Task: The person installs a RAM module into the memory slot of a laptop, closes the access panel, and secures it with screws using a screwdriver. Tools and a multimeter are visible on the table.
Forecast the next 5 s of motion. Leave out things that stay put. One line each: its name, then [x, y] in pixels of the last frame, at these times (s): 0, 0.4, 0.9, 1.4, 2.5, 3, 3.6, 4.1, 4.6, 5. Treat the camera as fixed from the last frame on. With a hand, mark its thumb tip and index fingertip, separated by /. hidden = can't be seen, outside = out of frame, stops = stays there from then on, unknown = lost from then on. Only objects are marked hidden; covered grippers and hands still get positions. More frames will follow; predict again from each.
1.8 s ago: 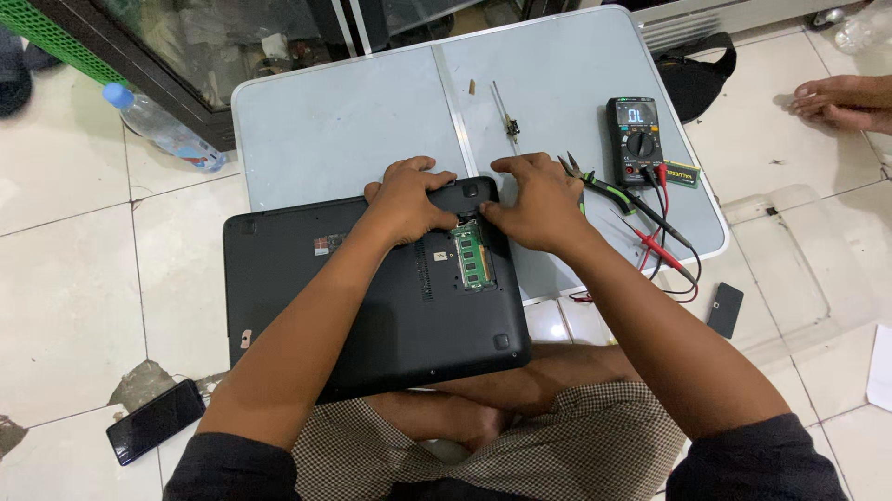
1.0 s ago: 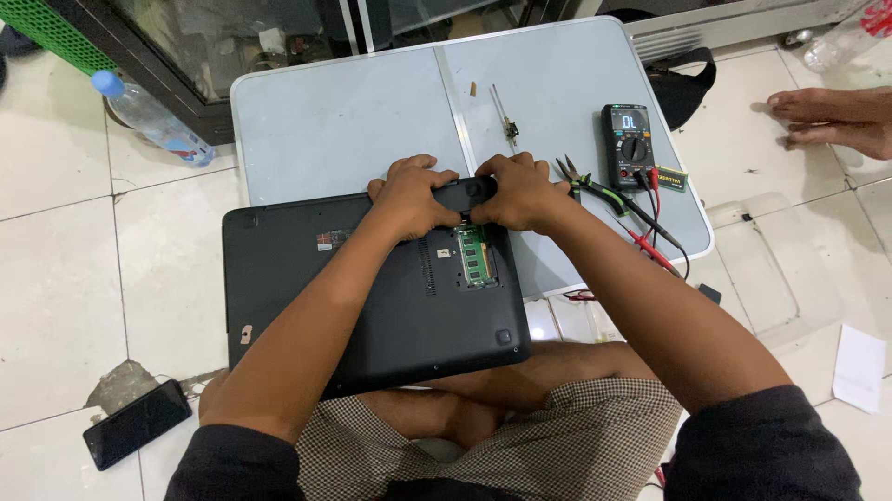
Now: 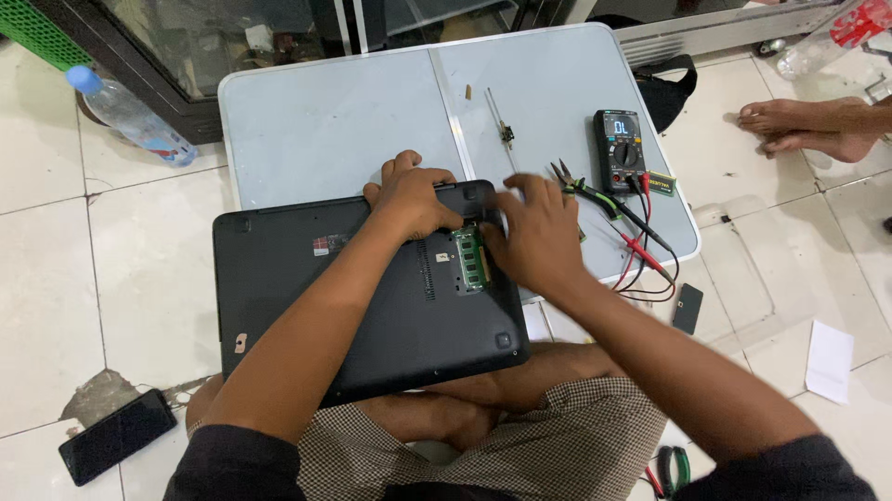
black laptop: [368, 295] [368, 296] [369, 297] [373, 295] [377, 288] [381, 286] stops
left hand: [473, 199]/[430, 153] [466, 222]/[455, 185] [463, 219]/[457, 185] [474, 202]/[429, 154] [463, 226]/[463, 209] [468, 225]/[462, 223] [466, 210]/[461, 216] [456, 227]/[452, 218] [461, 228]/[447, 226] [468, 225]/[455, 225]
right hand: [492, 228]/[494, 204] [485, 263]/[475, 231] [481, 269]/[472, 230] [475, 266]/[475, 227] [500, 210]/[489, 194] [505, 202]/[495, 193] [493, 214]/[487, 206] [480, 214]/[480, 214] [484, 218]/[481, 213] [479, 223]/[476, 215]

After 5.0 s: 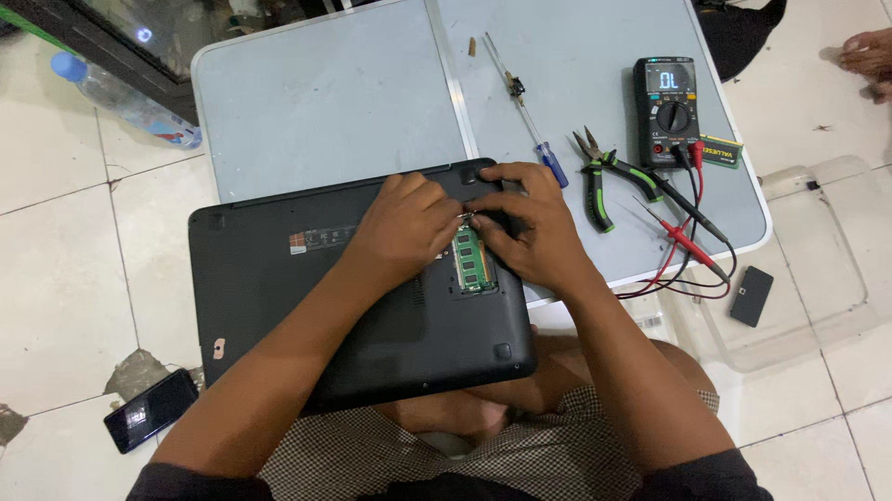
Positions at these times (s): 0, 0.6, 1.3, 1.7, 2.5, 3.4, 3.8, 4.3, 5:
left hand: [463, 216]/[450, 216] [441, 214]/[441, 215] [457, 220]/[447, 223] [457, 222]/[456, 224] [444, 226]/[440, 226] [441, 233]/[435, 230] [440, 231]/[439, 226] stops

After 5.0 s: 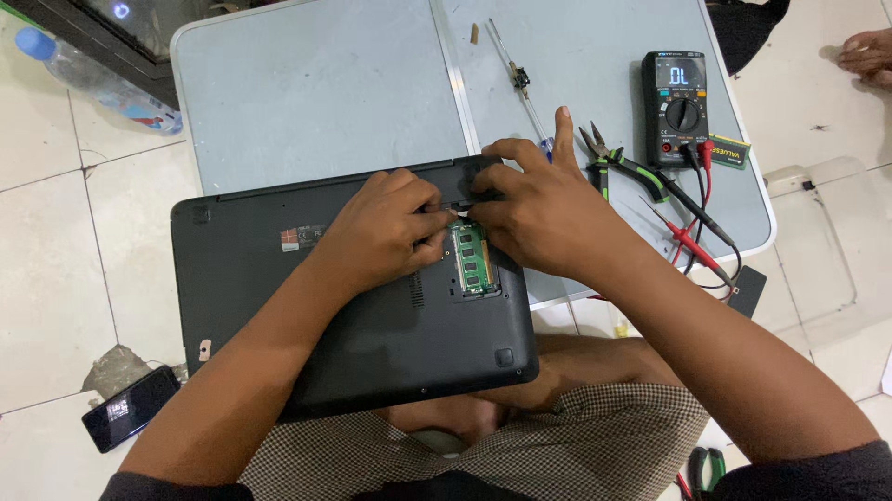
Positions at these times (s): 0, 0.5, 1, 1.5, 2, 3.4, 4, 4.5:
left hand: [442, 227]/[448, 222] [443, 226]/[447, 219] [445, 231]/[450, 214] [445, 228]/[451, 220] [445, 227]/[452, 217] [456, 244]/[450, 219] [461, 250]/[452, 222] [461, 255]/[454, 220]
right hand: [495, 219]/[478, 217] [495, 228]/[477, 222] [493, 222]/[475, 219] [497, 217]/[479, 216] [498, 189]/[482, 177] [469, 204]/[494, 153] [466, 205]/[489, 158] [475, 202]/[488, 151]

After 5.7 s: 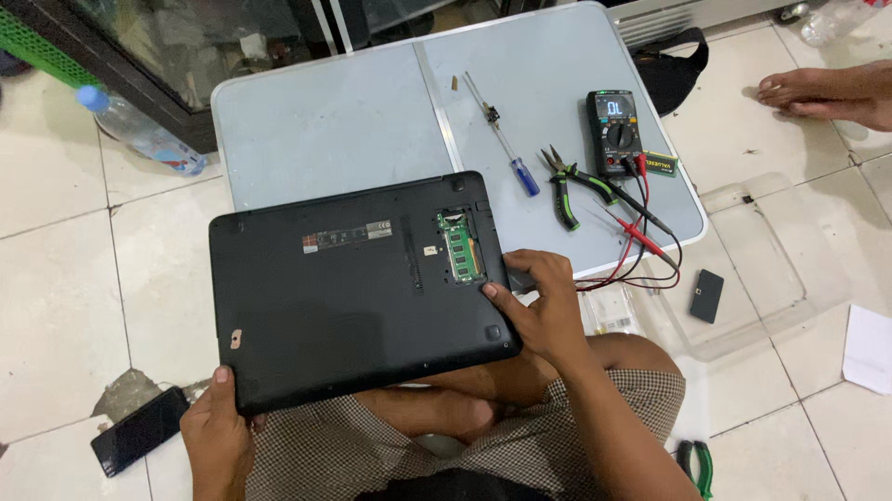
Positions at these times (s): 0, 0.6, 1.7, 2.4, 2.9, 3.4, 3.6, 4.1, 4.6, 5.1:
black laptop: [361, 292] [360, 295] hidden [164, 426] [304, 296] [349, 293] stops
black access panel cover: [707, 295] [707, 295] [479, 174] [525, 181] [530, 197] [409, 228] [412, 245] [437, 248] stops
left hand: [221, 369]/[253, 405] [392, 326]/[365, 283] unknown
right hand: [488, 289]/[503, 262] [487, 311]/[493, 259] [495, 202]/[488, 202] [527, 224]/[547, 184] [527, 260]/[549, 211] [412, 280]/[429, 231] [429, 259]/[443, 219] [486, 223]/[473, 199] [482, 225]/[473, 199] [443, 264]/[451, 211]

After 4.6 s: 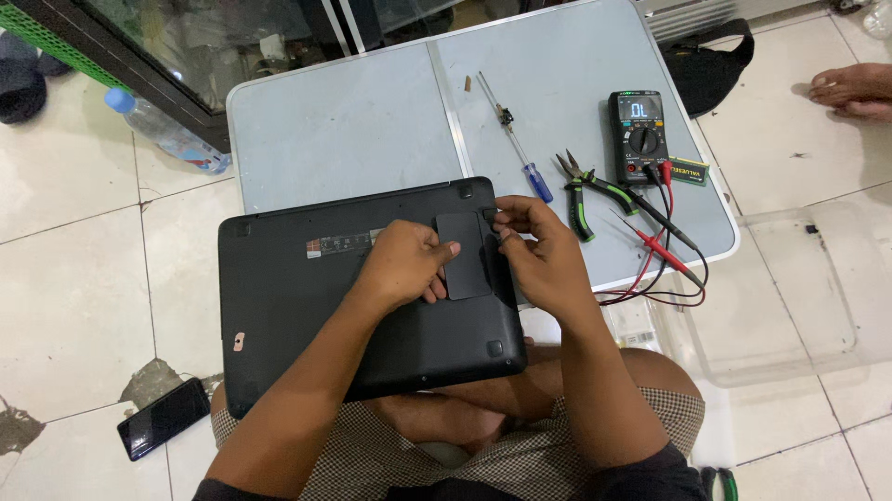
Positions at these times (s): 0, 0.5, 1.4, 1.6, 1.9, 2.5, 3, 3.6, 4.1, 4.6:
left hand: [454, 246]/[447, 262] [456, 249]/[436, 263] [446, 261]/[447, 236] [446, 259]/[446, 236] [448, 252]/[449, 222] [457, 252]/[456, 219] [458, 251]/[455, 220] [467, 290]/[457, 217] [468, 290]/[452, 220] [466, 291]/[446, 254]
right hand: [508, 231]/[499, 203] [466, 270]/[476, 215] [442, 292]/[469, 226] [444, 288]/[470, 228] [450, 284]/[471, 229] [473, 274]/[479, 223] [454, 287]/[488, 209] [480, 288]/[490, 212] [479, 287]/[483, 219] [470, 276]/[470, 224]

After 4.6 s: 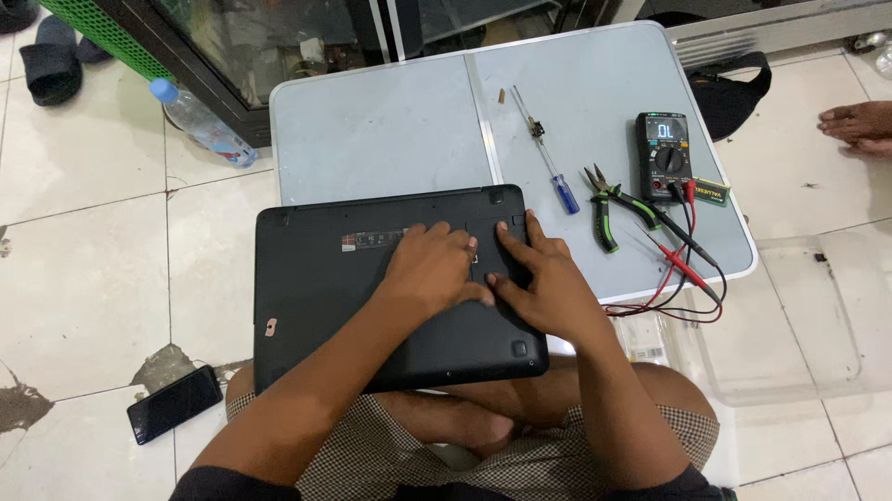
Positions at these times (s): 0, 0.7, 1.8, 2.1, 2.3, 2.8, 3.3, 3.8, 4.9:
black access panel cover: [495, 256] [482, 257] stops
blue-handled screwdriver: [544, 150] [544, 150] [544, 150] [544, 147] [539, 150] [412, 269] [400, 281] [405, 276] [401, 313]
left hand: [490, 292]/[470, 256] [322, 266]/[301, 253] [262, 353]/[272, 396] [213, 360]/[247, 367] [235, 350]/[253, 355] [385, 285]/[371, 264] [388, 286]/[375, 270] [377, 289]/[379, 290] [306, 283]/[316, 272]
right hand: [498, 276]/[499, 228] [474, 272]/[519, 200] [468, 224]/[519, 193] [542, 177]/[564, 171] [550, 178]/[555, 175] [437, 309]/[444, 299] [428, 319]/[436, 308] [436, 313]/[442, 304] [444, 332]/[445, 322]

